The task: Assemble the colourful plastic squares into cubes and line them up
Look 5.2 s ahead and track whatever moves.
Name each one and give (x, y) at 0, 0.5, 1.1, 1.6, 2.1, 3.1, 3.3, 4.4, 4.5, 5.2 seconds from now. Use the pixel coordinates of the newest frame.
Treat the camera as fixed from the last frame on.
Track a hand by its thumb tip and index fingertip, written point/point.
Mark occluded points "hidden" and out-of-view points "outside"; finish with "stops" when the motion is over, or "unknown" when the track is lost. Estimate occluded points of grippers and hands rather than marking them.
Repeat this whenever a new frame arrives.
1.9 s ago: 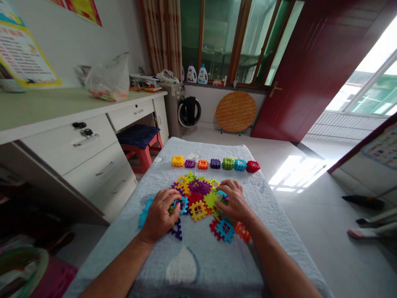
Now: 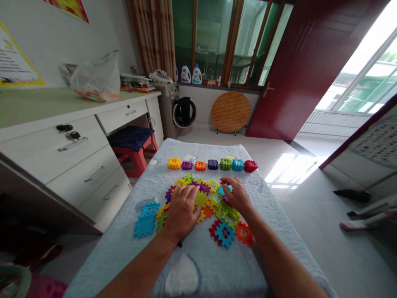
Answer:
solid lime green square: (201, 199) (200, 202) (203, 203) (203, 204) (208, 199) (217, 200) (217, 201) (212, 196) (210, 194) (218, 199)
left hand: (199, 203)/(202, 188) (202, 208)/(199, 196) (202, 209)/(205, 197) (202, 210)/(205, 193) (205, 208)/(211, 191) (211, 210)/(219, 188) (211, 210)/(219, 188) (211, 205)/(216, 182) (210, 205)/(214, 185) (213, 210)/(218, 193)
right hand: (221, 187)/(219, 182) (217, 190)/(215, 185) (217, 199)/(213, 194) (221, 198)/(217, 186) (226, 191)/(224, 179) (234, 188)/(231, 179) stops

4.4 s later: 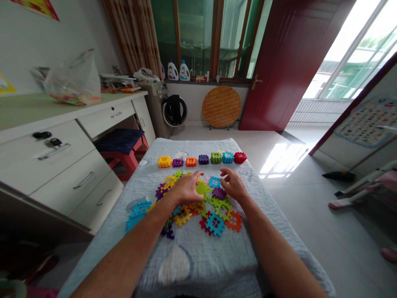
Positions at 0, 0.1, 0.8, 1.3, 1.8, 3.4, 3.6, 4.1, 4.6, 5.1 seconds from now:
solid lime green square: (202, 189) (200, 187) (208, 192) (204, 193) (152, 180) (151, 165) stops
left hand: (200, 198)/(205, 176) (199, 197)/(203, 179) (203, 202)/(208, 186) (201, 202)/(207, 185) (150, 189)/(156, 174) (145, 171)/(152, 164) (144, 171)/(152, 165) (146, 170)/(153, 164) (149, 163)/(154, 152) (194, 196)/(195, 181)

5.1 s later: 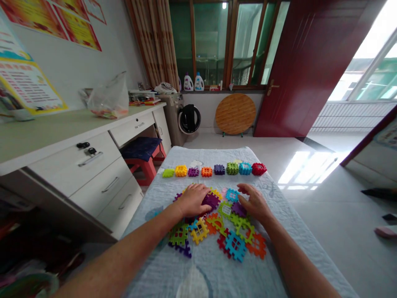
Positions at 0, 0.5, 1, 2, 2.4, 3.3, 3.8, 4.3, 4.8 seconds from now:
left hand: (211, 209)/(212, 193) (225, 234)/(227, 232) (193, 197)/(198, 190) (174, 199)/(182, 192) (174, 204)/(181, 198) (190, 208)/(190, 202) (201, 197)/(202, 192) (202, 199)/(203, 194) (188, 190)/(191, 188)
right hand: (240, 196)/(236, 187) (231, 206)/(224, 201) (236, 201)/(230, 198) (226, 203)/(227, 199) (233, 198)/(230, 196) (222, 214)/(217, 206) (234, 207)/(228, 199) (235, 203)/(229, 196) (227, 214)/(220, 198)

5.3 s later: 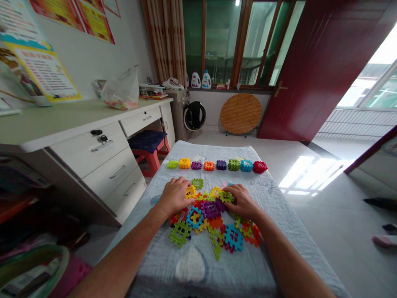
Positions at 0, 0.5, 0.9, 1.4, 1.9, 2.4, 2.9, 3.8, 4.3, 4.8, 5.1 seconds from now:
yellow square with arched opening: (190, 192) (188, 184) (177, 180) (177, 179) (177, 179) (179, 166) (185, 160) stops
dark purple square with opening: hidden hidden (182, 193) (182, 193) (182, 193) (182, 193) (182, 193) (182, 193) (182, 192) (190, 185) (200, 191)
left hand: (193, 200)/(190, 189) (189, 190)/(188, 178) (174, 186)/(178, 175) (177, 185)/(174, 179) (177, 185)/(175, 178) (179, 172)/(178, 165) (181, 164)/(184, 158) (185, 166)/(188, 157) (182, 195)/(184, 190) (191, 185)/(193, 183) (187, 182)/(192, 175)
right hand: (226, 203)/(222, 191) (227, 202)/(223, 191) (228, 202)/(223, 191) (228, 202)/(224, 192) (228, 203)/(224, 192) (228, 203)/(223, 192) (228, 203)/(224, 192) (233, 197)/(228, 187) (235, 191)/(232, 187) stops

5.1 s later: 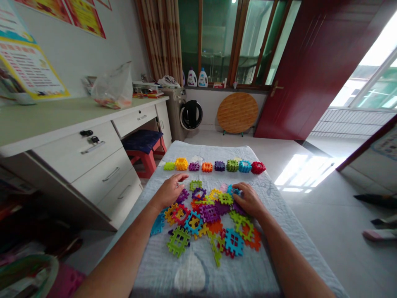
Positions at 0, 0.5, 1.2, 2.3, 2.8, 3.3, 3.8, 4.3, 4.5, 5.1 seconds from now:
dark purple square with opening: (199, 194) (199, 194) hidden (209, 195) (207, 190) (197, 192) (217, 171) (218, 162) stops
red square with arched opening: (181, 214) (179, 209) (194, 195) (170, 187) (171, 186) (174, 190) stops
left hand: (185, 185)/(190, 177) (178, 216)/(185, 202) (196, 198)/(195, 190) (169, 189)/(173, 187) (172, 185)/(174, 182) (168, 186)/(173, 178) (165, 188)/(172, 180) (163, 182)/(167, 176) stops
right hand: (235, 194)/(231, 189) (233, 195)/(229, 191) (223, 195)/(219, 186) (221, 191)/(217, 188) (206, 196)/(206, 184) (197, 198)/(199, 186) (217, 178)/(217, 165) (220, 167)/(218, 158) (220, 167)/(217, 160) (220, 168)/(217, 161)

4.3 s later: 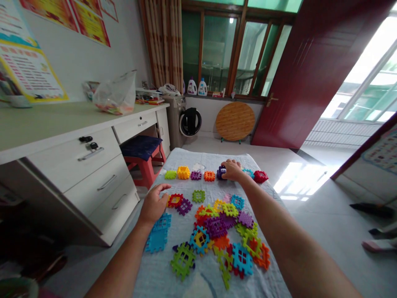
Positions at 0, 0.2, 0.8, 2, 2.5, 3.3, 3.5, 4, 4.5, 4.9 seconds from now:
red square with arched opening: (176, 200) (176, 200) (176, 200) (217, 197) (227, 194) (230, 196) stops
solid red square: hidden hidden hidden hidden hidden (201, 219) (202, 218) (201, 220) (238, 188) (245, 193)
right hand: (223, 176)/(221, 167) (223, 176)/(220, 168) (223, 178)/(219, 170) (217, 206)/(211, 188) (225, 201)/(221, 191) (206, 226)/(200, 215) (211, 212)/(202, 202) (206, 233)/(197, 217) (243, 195)/(239, 183) (248, 199)/(241, 187)

